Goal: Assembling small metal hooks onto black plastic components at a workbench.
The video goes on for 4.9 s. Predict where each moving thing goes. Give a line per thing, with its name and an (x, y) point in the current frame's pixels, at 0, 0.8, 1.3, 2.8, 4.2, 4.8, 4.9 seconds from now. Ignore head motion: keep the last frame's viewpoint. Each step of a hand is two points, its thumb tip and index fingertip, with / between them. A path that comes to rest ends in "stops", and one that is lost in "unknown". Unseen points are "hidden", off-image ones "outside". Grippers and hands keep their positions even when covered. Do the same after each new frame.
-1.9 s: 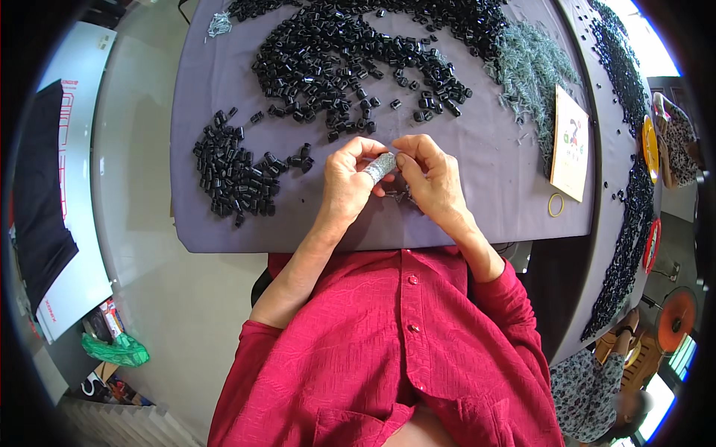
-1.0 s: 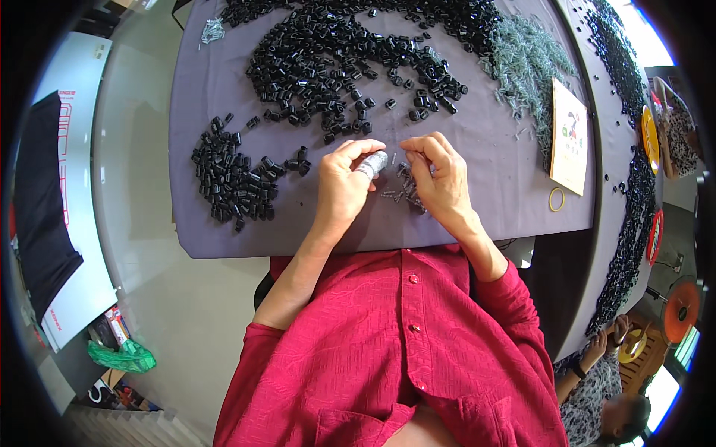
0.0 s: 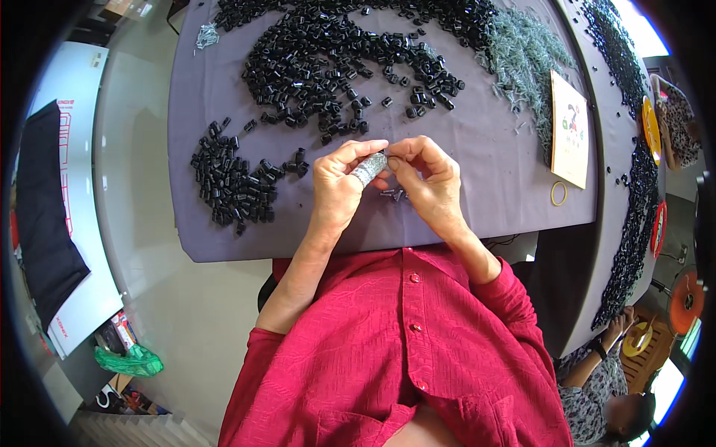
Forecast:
black plastic cap: (384, 152) (390, 165) (378, 160) stops
handful of black plastic caps: hidden hidden hidden hidden (439, 93) (429, 105) (429, 105)
left hand: (377, 162)/(386, 144) (373, 174)/(388, 162) (366, 167)/(377, 154) stops
right hand: (393, 161)/(393, 153) (402, 167)/(398, 156) (387, 162)/(386, 148) (416, 84)/(410, 69) (426, 127)/(420, 116) (414, 66)/(411, 61) (413, 64)/(413, 60)

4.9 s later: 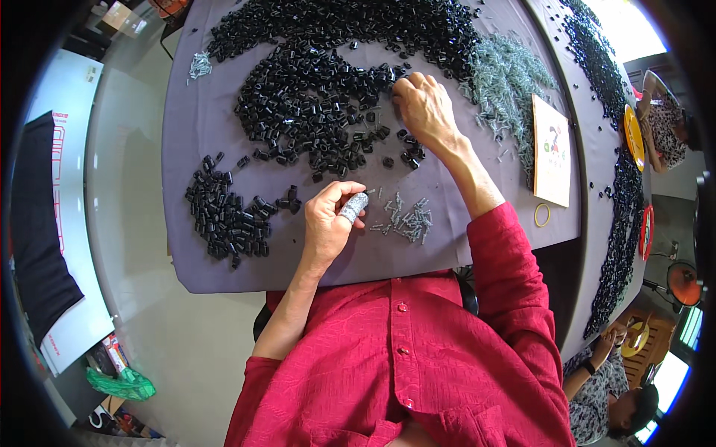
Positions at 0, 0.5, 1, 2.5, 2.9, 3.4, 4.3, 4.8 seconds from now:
black plastic cap: hidden hidden (405, 180) (383, 189) (377, 197) stops
left hand: (358, 199)/(362, 188) (364, 189)/(365, 178) (363, 194)/(364, 182) (369, 196)/(377, 185) (366, 202)/(373, 192) stops
right hand: (399, 97)/(399, 93) (406, 161)/(400, 152) (409, 185)/(407, 173) (392, 192)/(384, 183) (387, 198)/(380, 191) stops

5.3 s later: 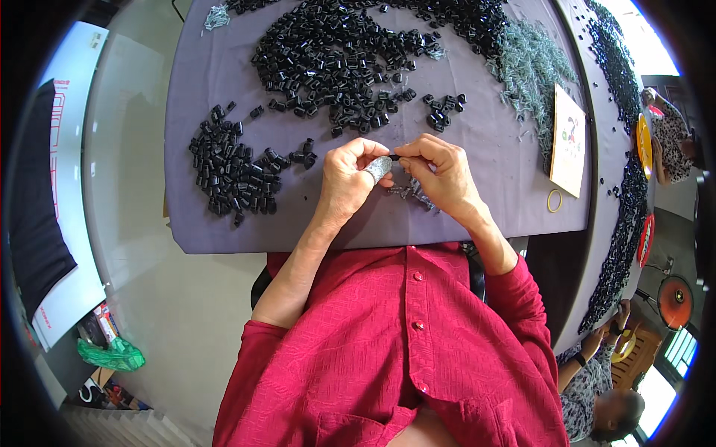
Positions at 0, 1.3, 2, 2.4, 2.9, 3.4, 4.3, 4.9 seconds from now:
left hand: (384, 161)/(387, 153) (386, 162)/(391, 154) (370, 162)/(372, 150) (369, 160)/(370, 155) (364, 163)/(369, 162) (373, 170)/(373, 166) (295, 148)/(296, 138) (405, 149)/(413, 141)
right hand: (405, 163)/(398, 150) (402, 161)/(395, 146) (384, 169)/(376, 147) (386, 167)/(380, 154) (385, 170)/(379, 162) (400, 167)/(398, 159) (438, 154)/(436, 147) (456, 150)/(455, 143)

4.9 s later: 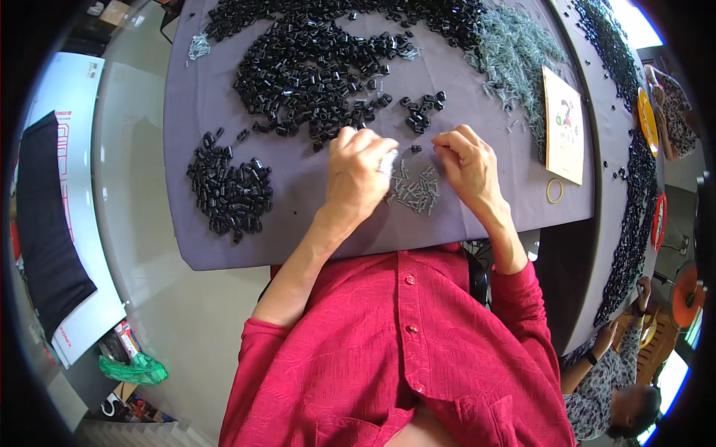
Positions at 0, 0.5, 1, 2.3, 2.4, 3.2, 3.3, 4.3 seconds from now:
black plastic cap: hidden (363, 130) (387, 164) (366, 161) stops
left hand: (387, 155)/(394, 146) (354, 140)/(358, 130) (382, 173)/(388, 157) (360, 164)/(361, 153) (359, 164)/(362, 153) (367, 166)/(368, 157) (367, 164)/(367, 156) (362, 161)/(363, 154)
right hand: (440, 150)/(438, 143) (421, 155)/(415, 147) (399, 168)/(394, 153) (388, 158)/(384, 154) (385, 159)/(382, 153) (379, 158)/(378, 149) (382, 147)/(380, 139) (406, 118)/(399, 105)

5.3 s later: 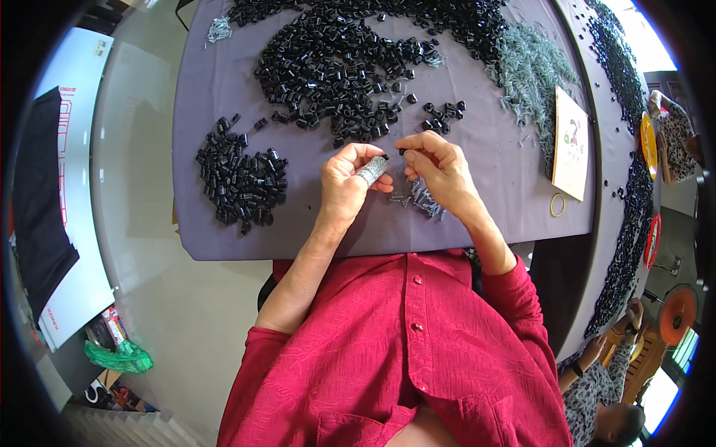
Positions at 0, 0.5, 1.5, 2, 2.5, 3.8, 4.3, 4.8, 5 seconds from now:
black plastic cap: (385, 156) (385, 159) (387, 158) (381, 161) hidden hidden (299, 164) stops
black plastic cap: (402, 151) (395, 160) (394, 156) (385, 161) hidden hidden hidden hidden hidden
black plastic cap: hidden hidden hidden hidden (411, 99) (411, 99) (404, 104) (390, 159) (385, 161)
left hand: (378, 162)/(381, 153) (379, 162)/(383, 154) (378, 164)/(383, 155) (377, 164)/(385, 151) (375, 166)/(377, 158) (368, 173)/(370, 167) (338, 171)/(339, 160) (381, 161)/(386, 152) (375, 161)/(375, 157)
right hand: (408, 157)/(399, 149) (404, 166)/(394, 151) (396, 162)/(395, 154) (392, 163)/(384, 154) (391, 171)/(381, 155) (414, 127)/(406, 116) (410, 114)/(406, 106) (403, 165)/(396, 157) (410, 130)/(401, 122)

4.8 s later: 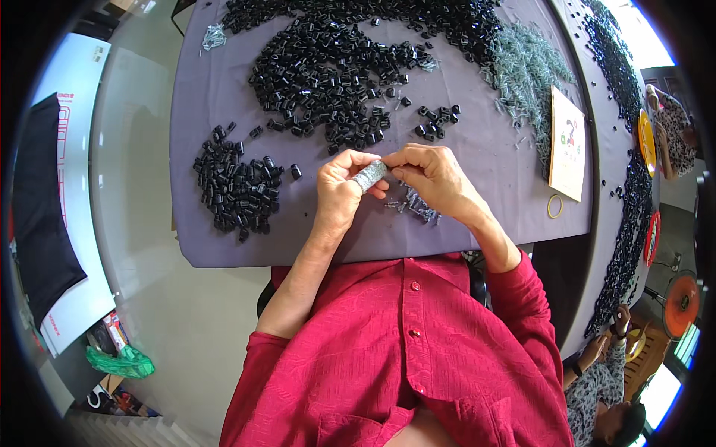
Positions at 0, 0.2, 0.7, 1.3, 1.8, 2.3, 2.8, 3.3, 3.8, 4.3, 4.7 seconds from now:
black plastic cap: hidden hidden hidden hidden hidden hidden hidden hidden hidden (388, 96) (403, 140)
right hand: (398, 171)/(391, 163) (405, 135)/(395, 127) (403, 111)/(400, 108) (395, 168)/(388, 159) (398, 165)/(388, 157) (398, 167)/(389, 157) (392, 170)/(392, 157) (424, 102)/(421, 98) (398, 97)/(393, 86) (400, 94)/(393, 88) (406, 147)/(398, 134)

